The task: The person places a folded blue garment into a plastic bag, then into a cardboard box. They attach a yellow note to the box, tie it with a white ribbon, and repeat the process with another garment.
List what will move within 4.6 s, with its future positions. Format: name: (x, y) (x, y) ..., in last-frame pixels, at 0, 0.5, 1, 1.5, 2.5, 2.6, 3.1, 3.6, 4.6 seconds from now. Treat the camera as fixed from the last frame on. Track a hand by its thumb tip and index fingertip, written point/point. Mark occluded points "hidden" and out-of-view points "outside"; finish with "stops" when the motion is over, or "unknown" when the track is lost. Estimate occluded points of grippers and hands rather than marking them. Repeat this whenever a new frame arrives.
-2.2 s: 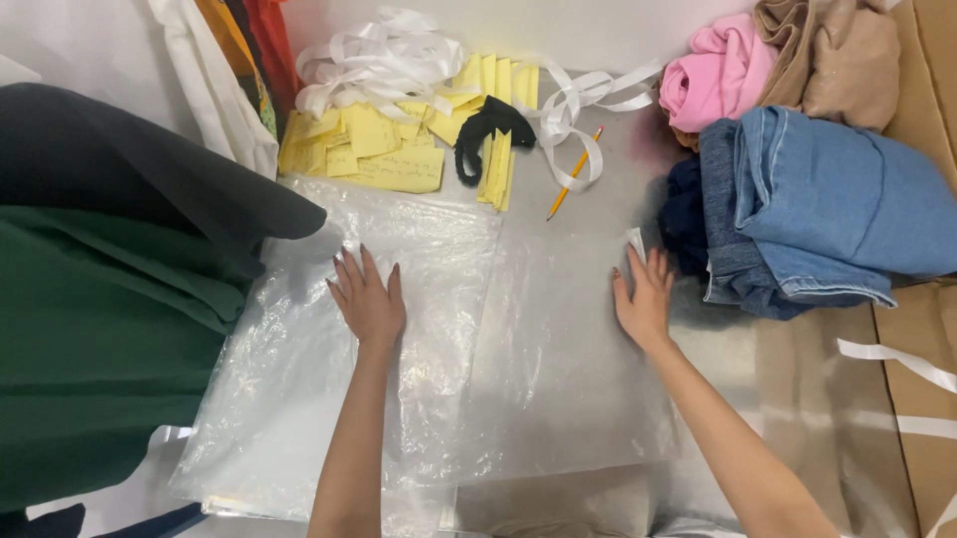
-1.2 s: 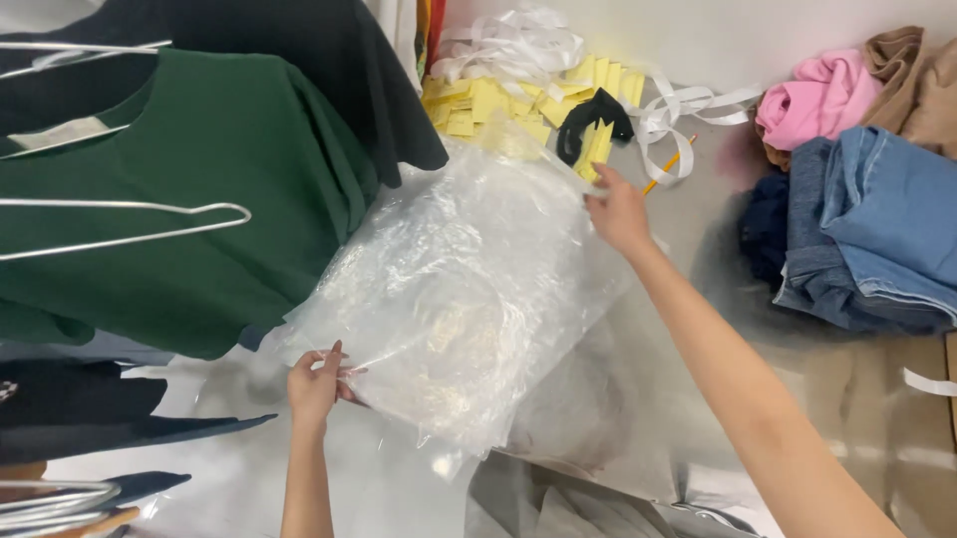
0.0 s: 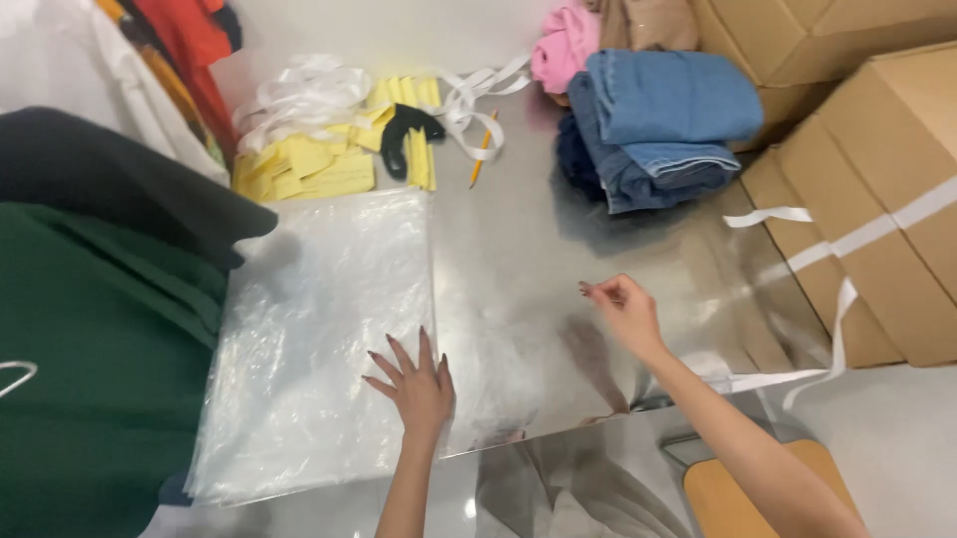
flat brown cardboard box: (920, 142) (920, 142) outside outside (556, 298) (555, 298) (524, 307) stops
yellow handwritten note: hidden outside outside outside (587, 292) (584, 292) (543, 293) (538, 291) (569, 227)
long white ribbon: (927, 205) (927, 205) outside outside (572, 305) (570, 305) (532, 306) stops
left hand: (443, 361)/(421, 329) (617, 326)/(604, 332) (696, 344)/(696, 338) (679, 336)/(680, 330) (466, 334)/(445, 321) (458, 324)/(438, 310) (425, 314)/(392, 314) (427, 337)/(378, 315) (586, 244)/(539, 197)
right hand: (592, 290)/(597, 289) outside outside outside (707, 330)/(685, 327) (697, 334)/(674, 336) (645, 319)/(643, 337) (553, 287)/(556, 253) (578, 263)/(563, 257)

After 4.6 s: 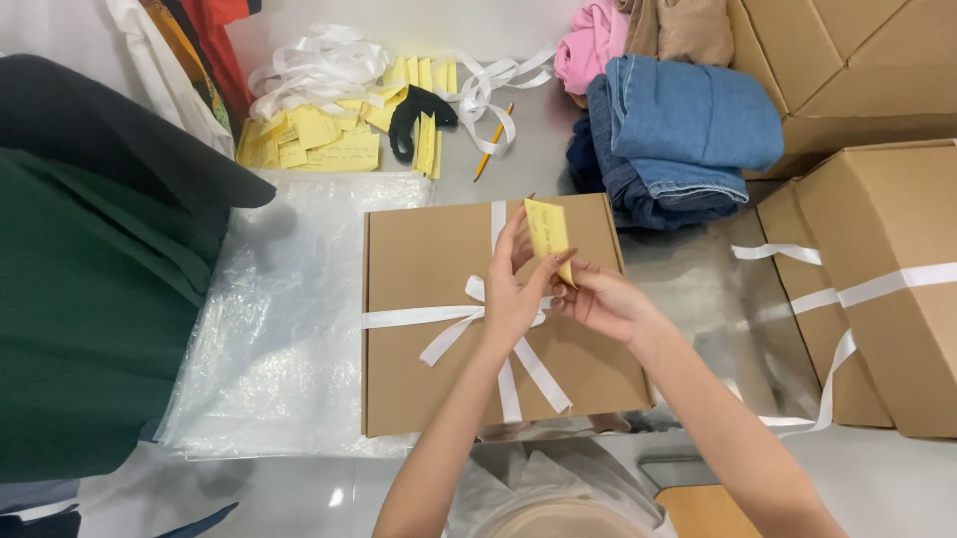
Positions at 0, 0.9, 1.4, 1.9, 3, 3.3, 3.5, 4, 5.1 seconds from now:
yellow handwritten note: (549, 235) (548, 209) (518, 213) (518, 241) (509, 248) (497, 250) (507, 221) (507, 218) (508, 237)
left hand: (561, 255)/(520, 200) (550, 240)/(543, 213) (514, 251)/(507, 220) (509, 259)/(507, 227) (468, 224)/(474, 236) (475, 213)/(480, 220) (459, 209)/(456, 173) (487, 237)/(493, 206) (500, 218)/(505, 224)
right hand: (561, 271)/(547, 262) (557, 219)/(544, 239) (524, 223)/(513, 241) (521, 235)/(515, 252) (584, 203)/(568, 187) (526, 255)/(515, 234) (538, 237)/(532, 208) (532, 239)/(528, 204) (531, 220)/(532, 217)

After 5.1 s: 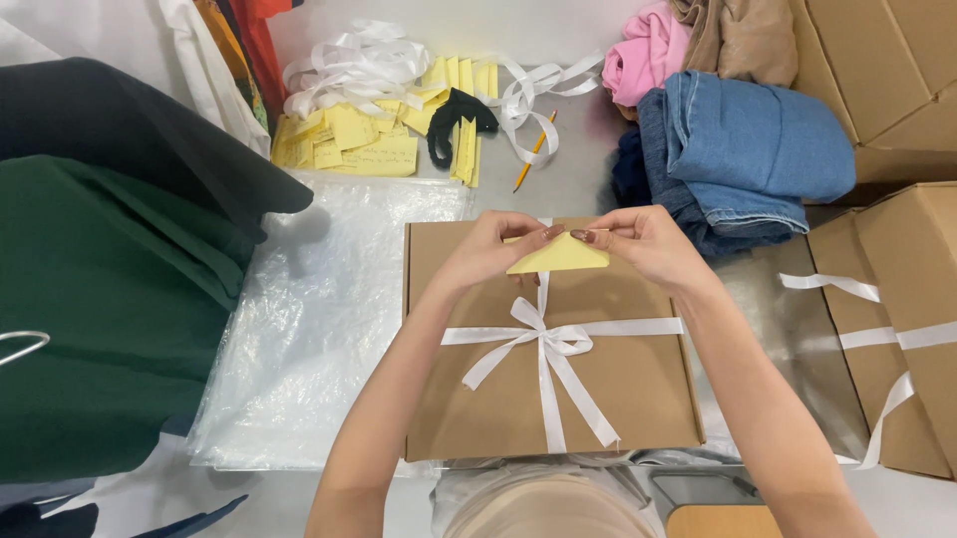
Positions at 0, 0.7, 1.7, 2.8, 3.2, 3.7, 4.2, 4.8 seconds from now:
yellow handwritten note: (559, 254) (543, 261) (497, 245) (355, 142) (344, 133) stops
long white ribbon: (541, 333) (541, 333) (541, 333) (541, 333) (541, 333) (541, 333) (572, 330) (572, 330)
left hand: (555, 235)/(558, 240) (535, 248)/(540, 247) (472, 242)/(467, 247) (345, 166)/(330, 153) (414, 247)/(421, 222) (500, 318)/(500, 286) stops
right hand: (582, 236)/(581, 233) (542, 246)/(543, 246) (513, 220)/(517, 220) (581, 230)/(573, 232) (590, 341)/(591, 334) (558, 370)/(585, 339) (611, 358)/(612, 359) (625, 327)/(633, 322)

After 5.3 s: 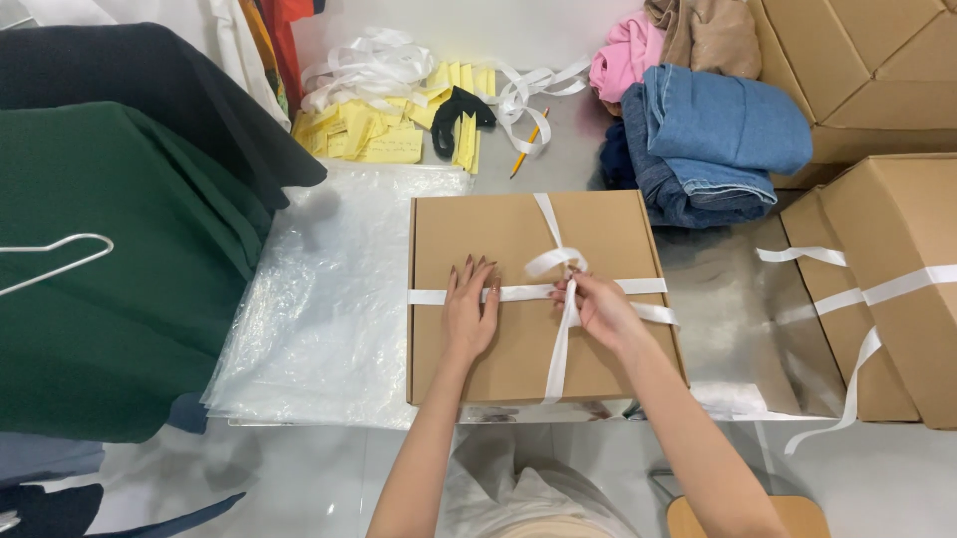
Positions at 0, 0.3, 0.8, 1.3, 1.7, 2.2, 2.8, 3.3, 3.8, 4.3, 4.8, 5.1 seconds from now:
flat brown cardboard box: (540, 294) (540, 294) (537, 292) (559, 300) (564, 306) (504, 295) (457, 287) (391, 294) (378, 317) (474, 286) (516, 273) (516, 273)
long white ribbon: (568, 278) (665, 258) (665, 270) (598, 286) (594, 234) (610, 171) (604, 206) (593, 247) (591, 253) (707, 193) (561, 227) (546, 213)
left hand: (499, 285)/(495, 266) (494, 285)/(493, 264) (424, 310)/(397, 314) (446, 323)/(430, 330) (465, 313)/(457, 327) (360, 307)/(378, 305) (299, 310)/(320, 303) (246, 336)/(265, 327) (239, 363)/(257, 354) (353, 302)/(365, 305) (508, 279)/(432, 190) (546, 262)/(541, 265)
right hand: (571, 273)/(568, 276) (715, 248)/(707, 256) (718, 246)/(794, 240) (468, 318)/(472, 299) (450, 172)/(444, 173) (612, 169)/(606, 170) (565, 160)/(586, 146) (609, 275)/(619, 257) (536, 270)/(537, 264) (776, 133)/(762, 136) (529, 183)/(507, 185) (562, 117)/(551, 109)

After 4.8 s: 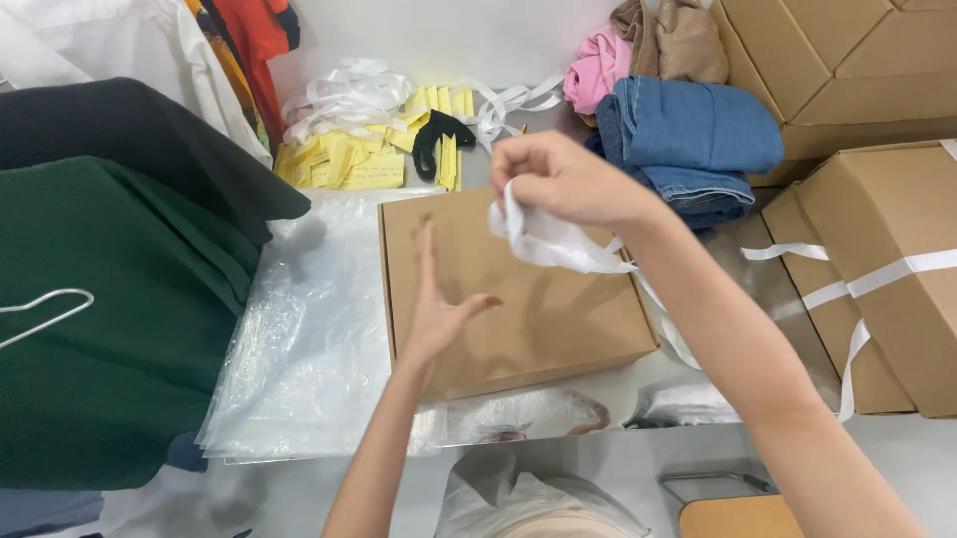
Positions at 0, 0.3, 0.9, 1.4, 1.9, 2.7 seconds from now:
long white ribbon: (553, 239) (537, 225) (476, 285) (453, 300) (430, 275) (383, 222)
left hand: (506, 292)/(425, 209) (542, 272)/(538, 276) (424, 179)/(444, 184) (379, 212)/(395, 214) (346, 205)/(359, 210) (379, 205)/(376, 189)
right hand: (519, 198)/(497, 201) (546, 132)/(534, 125) (484, 319)/(466, 295) (476, 311)/(460, 254) (475, 285)/(471, 288) (391, 161)/(375, 159)

